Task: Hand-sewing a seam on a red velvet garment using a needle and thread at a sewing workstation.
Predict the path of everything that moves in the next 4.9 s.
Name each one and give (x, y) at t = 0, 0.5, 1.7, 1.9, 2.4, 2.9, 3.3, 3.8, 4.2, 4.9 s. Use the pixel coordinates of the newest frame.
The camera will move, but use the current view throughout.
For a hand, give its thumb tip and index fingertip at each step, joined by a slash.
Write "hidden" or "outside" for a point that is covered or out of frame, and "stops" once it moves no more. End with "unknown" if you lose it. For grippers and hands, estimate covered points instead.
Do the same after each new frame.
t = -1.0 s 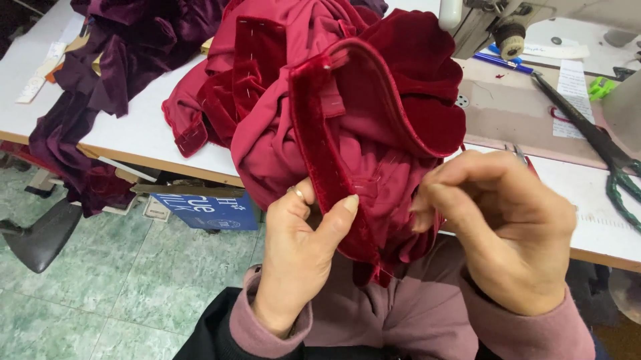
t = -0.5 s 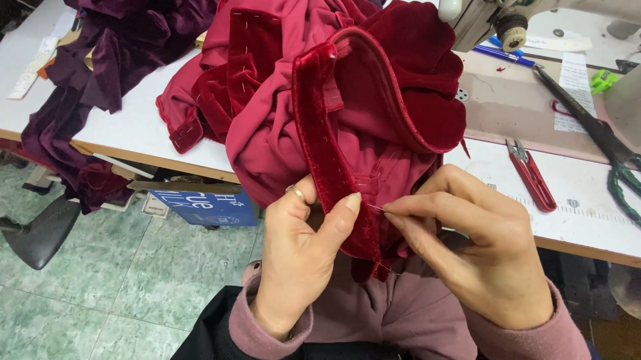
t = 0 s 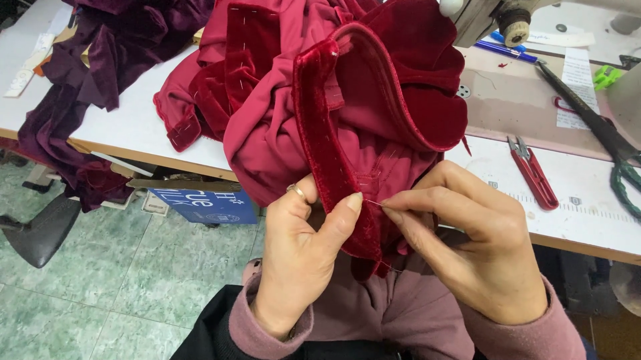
sewing needle with thread: (373, 203) (373, 208) (431, 134) (404, 150) (374, 189) (372, 188) (372, 191) (370, 197) hidden hidden
left hand: (355, 197)/(360, 191) (361, 199)/(360, 202) (358, 194)/(362, 201) (360, 195)/(362, 201) (361, 192)/(364, 196) (363, 194)/(366, 195) (366, 193)/(370, 196) (364, 194)/(374, 190) stops
right hand: (390, 211)/(386, 202) (386, 213)/(389, 222) (426, 153)/(432, 143) (413, 156)/(414, 149) (397, 168)/(381, 168) (398, 173)/(380, 169) (398, 190)/(379, 172) (388, 190)/(370, 182) (378, 205)/(370, 198) (400, 238)/(379, 230)

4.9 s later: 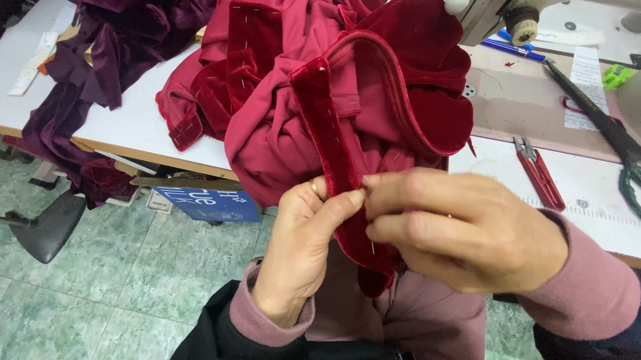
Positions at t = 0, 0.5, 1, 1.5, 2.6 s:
left hand: (362, 195)/(373, 186) (357, 189)/(373, 178) (362, 193)/(372, 194) (355, 185)/(362, 192) (367, 173)/(355, 195)
right hand: (397, 240)/(377, 231) (393, 236)/(383, 216) (396, 278)/(367, 250) (391, 317)/(373, 308) (424, 258)/(415, 261)

